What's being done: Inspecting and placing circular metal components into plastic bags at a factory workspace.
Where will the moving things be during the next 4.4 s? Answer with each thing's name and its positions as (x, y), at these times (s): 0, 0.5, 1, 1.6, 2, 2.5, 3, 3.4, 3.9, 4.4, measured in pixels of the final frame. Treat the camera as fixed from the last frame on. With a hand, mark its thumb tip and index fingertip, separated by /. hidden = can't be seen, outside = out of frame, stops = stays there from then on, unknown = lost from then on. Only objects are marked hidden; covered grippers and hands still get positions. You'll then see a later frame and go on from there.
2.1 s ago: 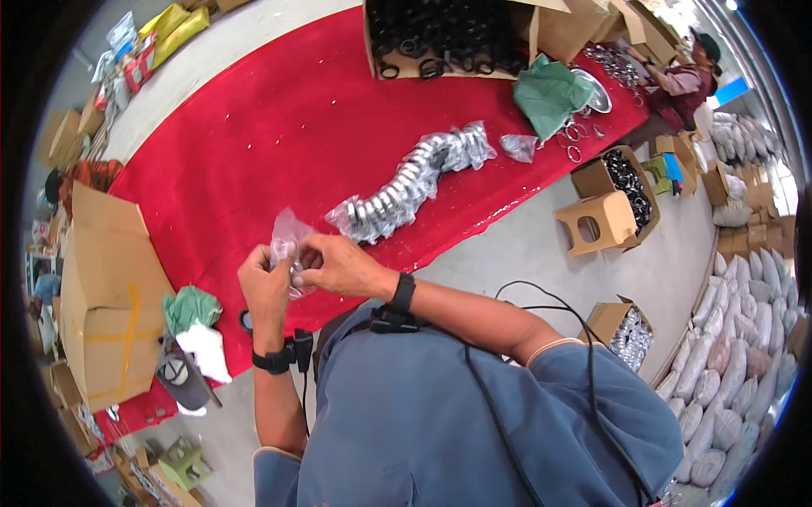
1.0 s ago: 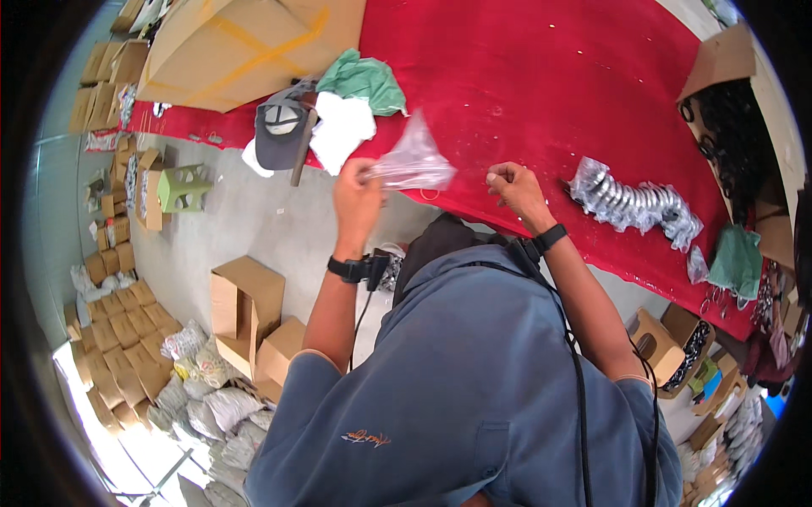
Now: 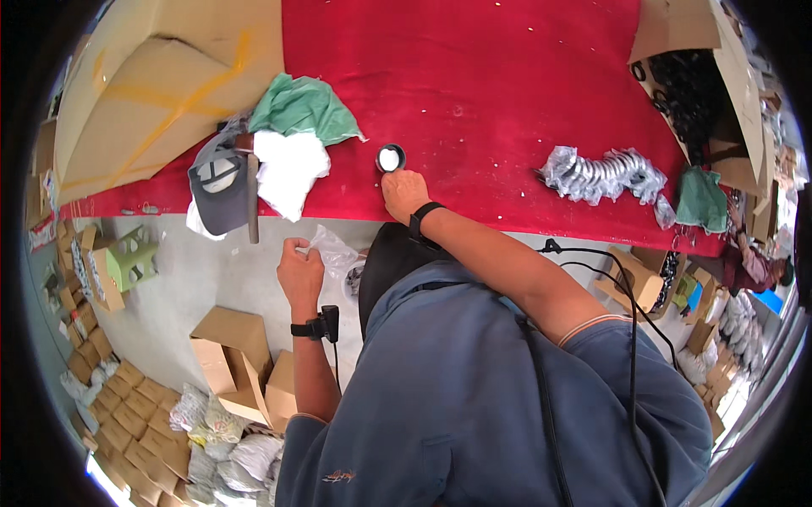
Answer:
small clear plastic bag: (332, 251) (409, 197) (535, 175) (613, 189) (621, 206) (593, 166) (533, 133) (551, 162) stops
black-handled magnifying glass with metal rim: (390, 160) (469, 197) (544, 189) (601, 191) (613, 202) (585, 162) (527, 130) (546, 162) stops
left hand: (312, 250)/(306, 246) (380, 173)/(374, 170) (498, 158)/(484, 153) (541, 189)/(531, 185) (563, 191)/(550, 193) (544, 158)/(538, 154) (486, 132)/(487, 129) (501, 160)/(503, 158) (489, 171)/(501, 152) (526, 237)/(520, 229)
right hand: (392, 191)/(394, 189) (512, 196)/(495, 195) (541, 195)/(531, 190) (554, 183)/(553, 178) (561, 202)/(563, 195) (584, 243)/(585, 229) (560, 326)/(559, 323) (560, 319)/(559, 316) (543, 341)/(542, 338) (477, 353)/(471, 355)

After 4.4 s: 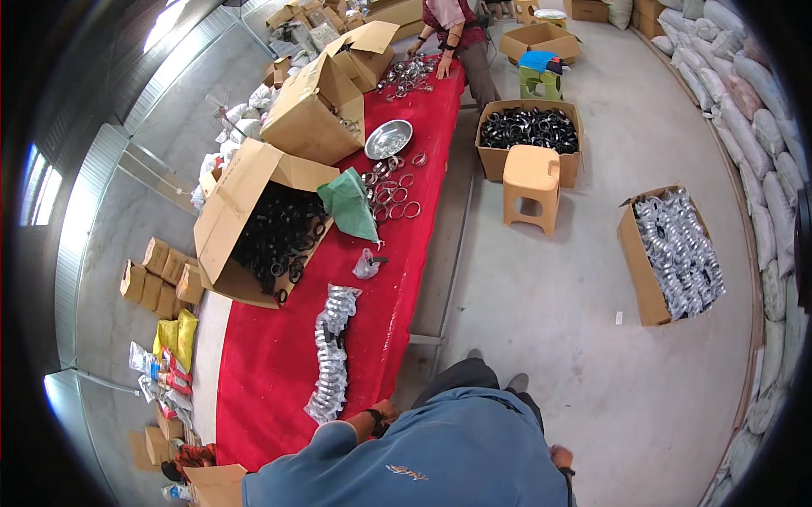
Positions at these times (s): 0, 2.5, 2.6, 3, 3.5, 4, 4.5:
left hand: (399, 418)/(396, 419) (573, 152)/(574, 149) (591, 139)/(590, 137) (631, 197)/(629, 200) (646, 219)/(643, 218) (653, 222)/(650, 223) (633, 215)/(628, 216)
right hand: (549, 448)/(549, 454) (577, 333)/(577, 335) (586, 323)/(581, 324) (565, 337)/(564, 335) (562, 361)/(560, 358) (559, 362)/(557, 357) (579, 374)/(580, 369)

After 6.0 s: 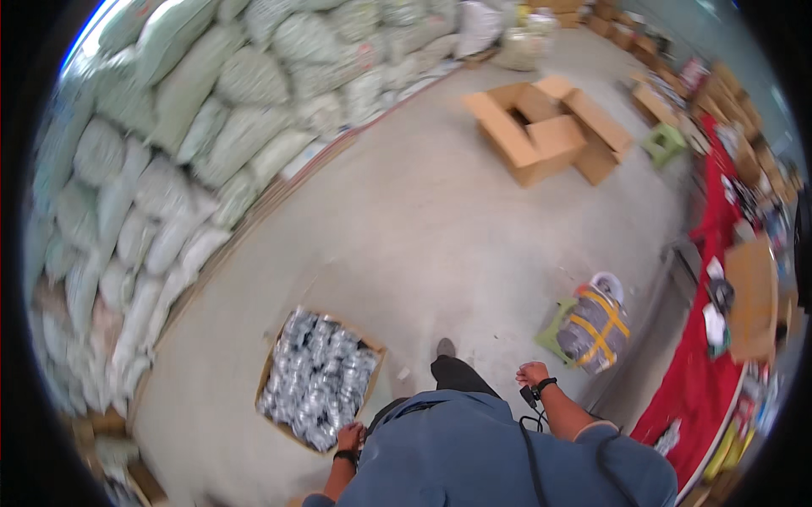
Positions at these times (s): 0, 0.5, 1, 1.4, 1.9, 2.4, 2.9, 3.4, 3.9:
left hand: (362, 419)/(364, 421) (403, 460)/(409, 462) (402, 446)/(407, 445) (436, 431)/(441, 428) (472, 410)/(471, 405) (473, 221)/(471, 219) (471, 227)/(464, 224) (423, 148)/(421, 147) (407, 163)/(399, 162)
right hand: (522, 374)/(521, 377) (498, 334)/(503, 337) (433, 312)/(441, 312) (387, 288)/(393, 283) (326, 331)/(324, 324) (342, 347)/(337, 344) (356, 292)/(350, 292) (315, 256)/(311, 257) (313, 260)/(310, 260)

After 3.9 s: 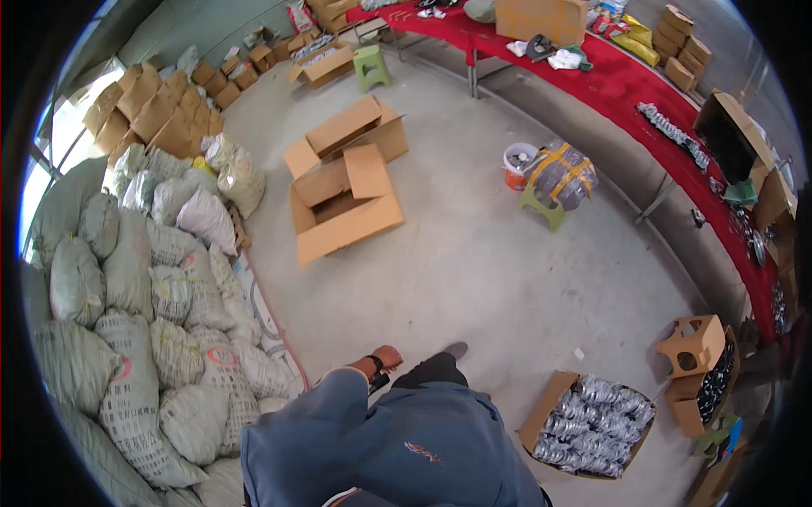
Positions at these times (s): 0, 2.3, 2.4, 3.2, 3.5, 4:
left hand: (399, 359)/(395, 367) (405, 137)/(407, 138) (404, 133)/(408, 134) (395, 88)/(394, 92) (372, 59)/(372, 60) (374, 46)/(374, 47)
right hand: (519, 448)/(518, 451) (504, 91)/(508, 91) (501, 86)/(504, 86) (446, 41)/(447, 43) (447, 38)/(448, 40) (428, 27)/(428, 29)

